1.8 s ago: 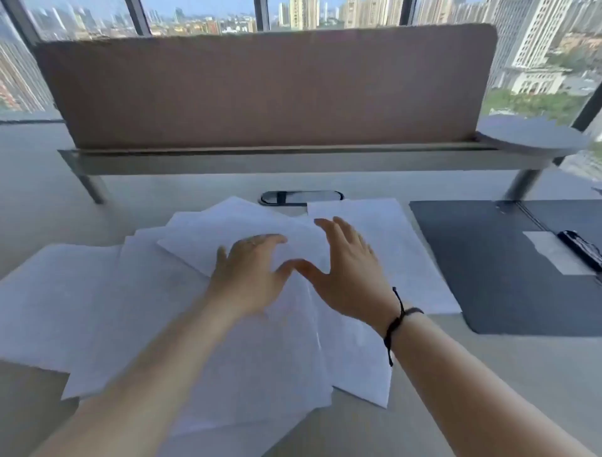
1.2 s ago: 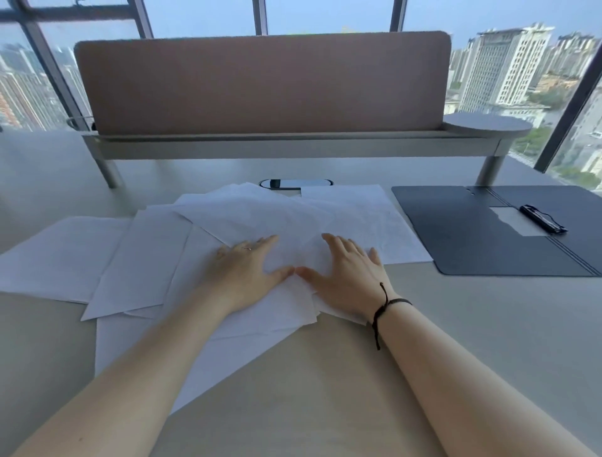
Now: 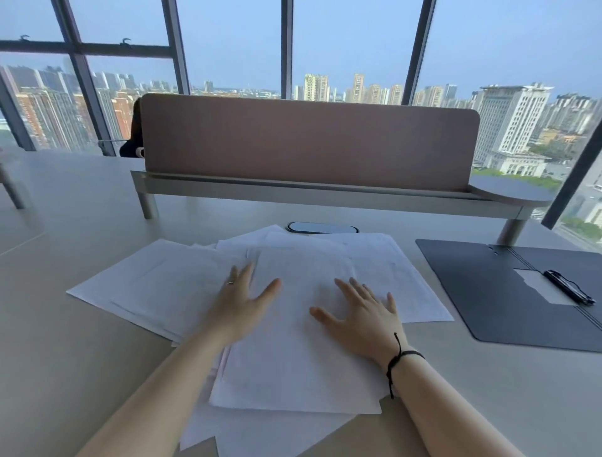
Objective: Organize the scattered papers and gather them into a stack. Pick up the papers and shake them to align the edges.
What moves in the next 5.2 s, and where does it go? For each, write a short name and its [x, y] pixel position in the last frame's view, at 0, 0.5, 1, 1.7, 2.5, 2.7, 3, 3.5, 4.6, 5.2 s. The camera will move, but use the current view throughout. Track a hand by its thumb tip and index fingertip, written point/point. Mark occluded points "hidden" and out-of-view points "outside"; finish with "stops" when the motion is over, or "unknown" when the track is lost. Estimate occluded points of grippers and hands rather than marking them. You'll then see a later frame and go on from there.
white paper sheets: [287, 320] [290, 324] [286, 330] [305, 347] [305, 351] [305, 351] [303, 348] [307, 363] [326, 282] [337, 254]
left hand: [278, 280]/[250, 262] [250, 297]/[223, 269] [219, 289]/[176, 275] [279, 295]/[258, 265] [251, 292]/[244, 306] [230, 276]/[230, 283] [246, 266]/[235, 280] [279, 323]/[286, 317] [291, 266]/[288, 239] [284, 257]/[291, 250]
right hand: [315, 306]/[337, 278] [349, 302]/[378, 279] [358, 314]/[376, 287] [346, 294]/[362, 272] [351, 325]/[372, 332] [382, 303]/[393, 310] [384, 280]/[382, 299] [357, 326]/[347, 330] [366, 278]/[363, 263] [373, 276]/[368, 268]

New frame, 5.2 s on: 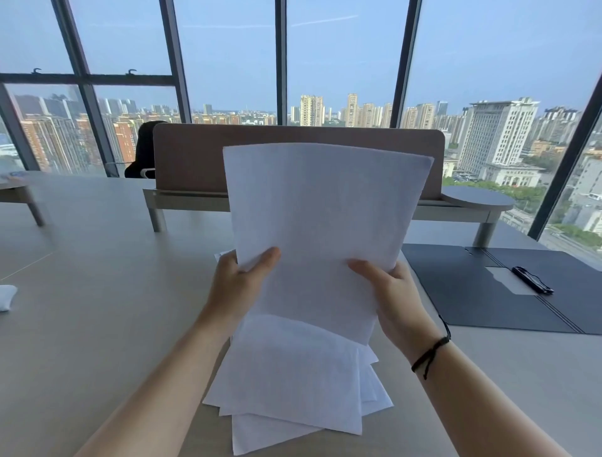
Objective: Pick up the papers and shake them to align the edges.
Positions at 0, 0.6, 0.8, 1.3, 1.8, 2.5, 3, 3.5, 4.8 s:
white paper sheets: [318, 247] [279, 304] [285, 307] [283, 295] [281, 302] [292, 297] [290, 290] [298, 298] [316, 218]
left hand: [277, 251]/[282, 246] [229, 258]/[229, 263] [245, 276]/[252, 281] [216, 262]/[234, 261] [206, 265]/[223, 261] [204, 264]/[223, 258] [250, 276]/[266, 279] [272, 294]/[258, 261] [260, 222]/[256, 212]
right hand: [348, 265]/[343, 258] [342, 306]/[360, 295] [332, 318]/[352, 305] [336, 269]/[358, 274] [333, 276]/[336, 276] [360, 281]/[351, 285] [357, 276]/[357, 272] [353, 267]/[339, 276] [361, 213]/[361, 195]

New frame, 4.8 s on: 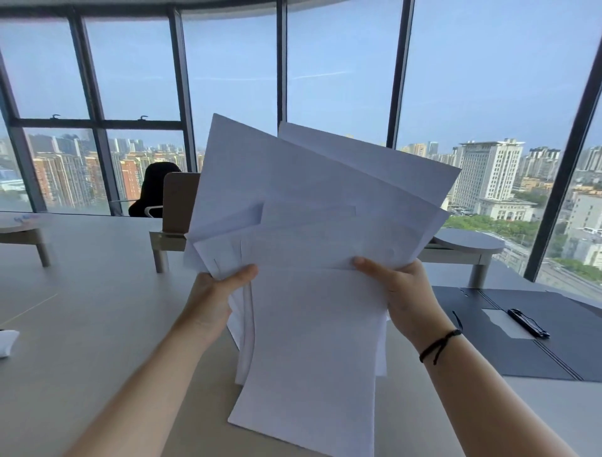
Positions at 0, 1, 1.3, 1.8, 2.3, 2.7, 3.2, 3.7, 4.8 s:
white paper sheets: [315, 269] [321, 335] [322, 331] [319, 320] [314, 245] [316, 281] [316, 287] [310, 282] [313, 294]
left hand: [264, 272]/[260, 263] [302, 370]/[269, 328] [307, 377]/[277, 367] [274, 313]/[272, 311] [253, 222]/[249, 224] [287, 294]/[255, 275] [282, 278]/[263, 261] [224, 240]/[230, 230] [288, 276]/[285, 279]
right hand: [356, 264]/[356, 248] [361, 323]/[357, 325] [360, 322]/[356, 326] [367, 311]/[362, 308] [352, 264]/[352, 256] [353, 293]/[357, 291] [358, 279]/[358, 275] [368, 268]/[369, 262] [340, 255]/[352, 250]

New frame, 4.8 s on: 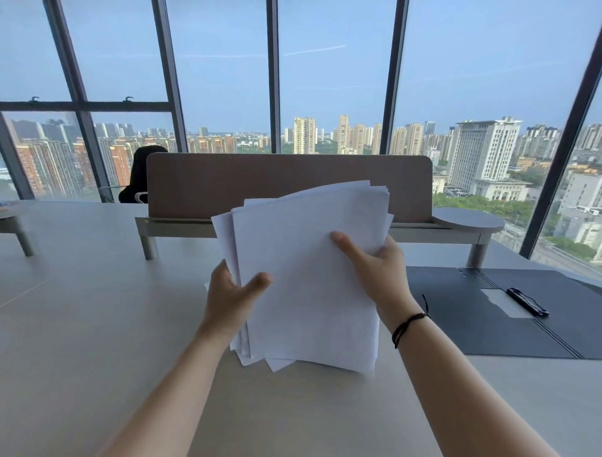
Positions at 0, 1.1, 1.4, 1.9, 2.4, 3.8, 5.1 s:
white paper sheets: [306, 278] [306, 269] [297, 276] [287, 272] [215, 273] [273, 286] [287, 314]
left hand: [277, 259]/[275, 263] [282, 273]/[283, 268] [274, 296]/[270, 287] [257, 296]/[262, 294] [219, 296]/[221, 295] [243, 302]/[248, 295] [255, 315]/[256, 306]
right hand: [335, 236]/[347, 230] [335, 283]/[333, 282] [334, 297]/[334, 281] [325, 314]/[317, 324] [296, 347]/[305, 325] [330, 320]/[317, 314] [340, 337]/[349, 331]

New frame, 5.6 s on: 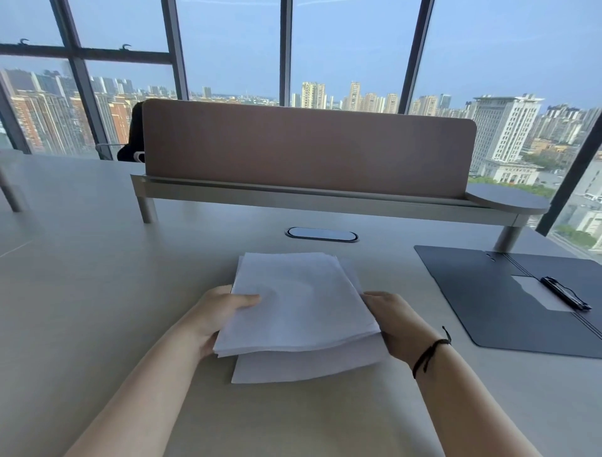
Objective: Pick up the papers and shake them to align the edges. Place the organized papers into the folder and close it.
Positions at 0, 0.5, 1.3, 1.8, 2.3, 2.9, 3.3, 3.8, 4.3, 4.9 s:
white paper sheets: [296, 306] [300, 305] [338, 287] [341, 284] [339, 290] [333, 282] [336, 241] [329, 263] [358, 220] [325, 246]
left hand: [261, 299]/[266, 298] [266, 286]/[263, 287] [286, 187]/[294, 183] [281, 168]/[304, 130] [282, 170]/[291, 154] [297, 237]/[301, 219] [299, 268]/[299, 248] [298, 319]/[294, 297] [285, 285]/[289, 267] [233, 228]/[243, 212]
right hand: [348, 297]/[349, 316] [344, 311]/[332, 292] [396, 236]/[384, 219] [426, 182]/[425, 142] [440, 157]/[430, 180] [391, 236]/[382, 239] [376, 265]/[370, 271] [354, 314]/[351, 321] [344, 298]/[334, 291] [417, 273]/[407, 260]

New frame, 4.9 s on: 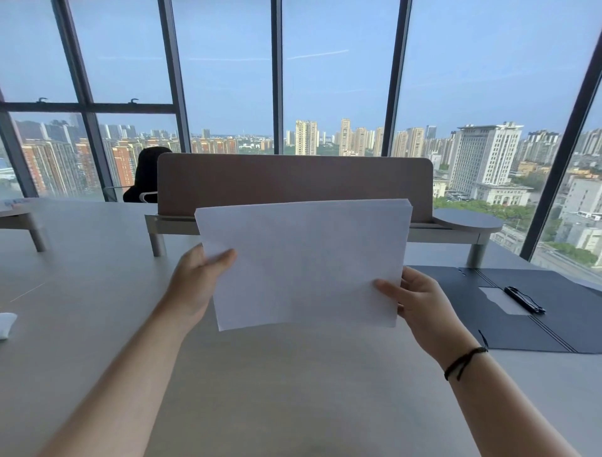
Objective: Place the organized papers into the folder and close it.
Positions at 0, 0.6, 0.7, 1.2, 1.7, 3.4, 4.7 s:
white paper sheets: [306, 264] [303, 283] [301, 288] [306, 299] [338, 307] [549, 309] [383, 312]
dark gray clip folder: [515, 308] [515, 308] [515, 308] [515, 308] [515, 308] [506, 326] [324, 345]
left hand: [235, 253]/[242, 240] [238, 277]/[242, 262] [240, 282]/[242, 267] [239, 306]/[245, 295] [263, 315]/[268, 310] [497, 336]/[491, 325] [340, 304]/[349, 305]
right hand: [377, 281]/[372, 273] [370, 284]/[362, 276] [369, 288]/[361, 281] [360, 314]/[355, 313] [393, 330]/[384, 331] [566, 357]/[559, 347] [381, 351]/[378, 353]

